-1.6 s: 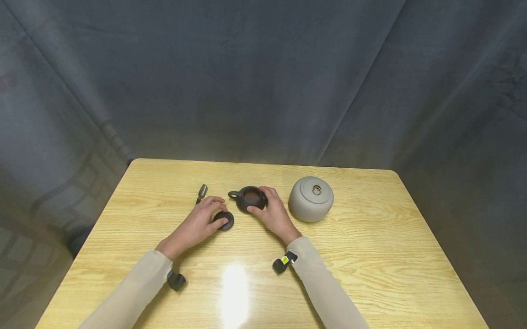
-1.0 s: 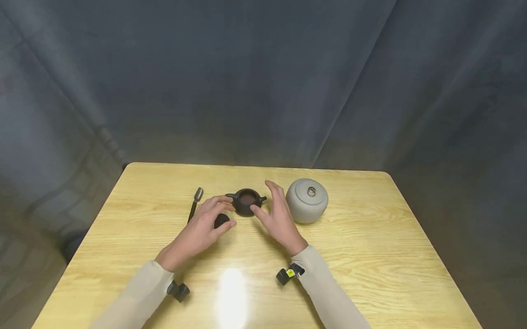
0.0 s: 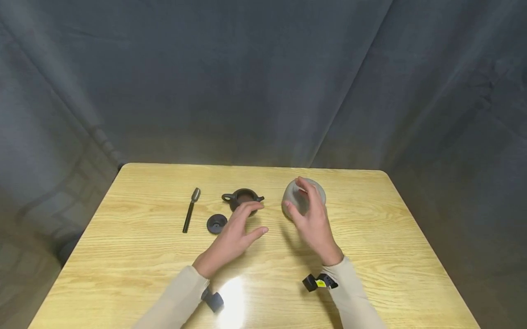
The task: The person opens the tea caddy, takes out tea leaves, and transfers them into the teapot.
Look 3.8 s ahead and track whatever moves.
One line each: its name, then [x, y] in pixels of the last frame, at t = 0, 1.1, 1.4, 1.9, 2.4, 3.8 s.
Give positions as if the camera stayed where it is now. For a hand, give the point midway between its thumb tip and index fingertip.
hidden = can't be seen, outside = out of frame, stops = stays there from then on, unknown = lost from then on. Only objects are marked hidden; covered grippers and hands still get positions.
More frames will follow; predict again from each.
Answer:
left hand: [268, 218] [292, 204] [296, 200] [302, 194] [305, 192] [307, 192]
right hand: [295, 190] [316, 192] [315, 192] [315, 191] [315, 191] [312, 181]

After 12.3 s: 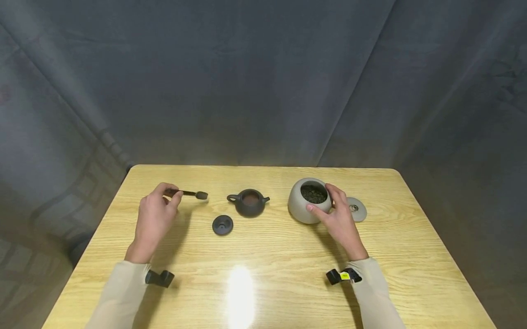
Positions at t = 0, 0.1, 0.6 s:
dark long-handled tea scoop: [186, 193] [191, 190] [221, 189]
left hand: [179, 193] [183, 191] [211, 190]

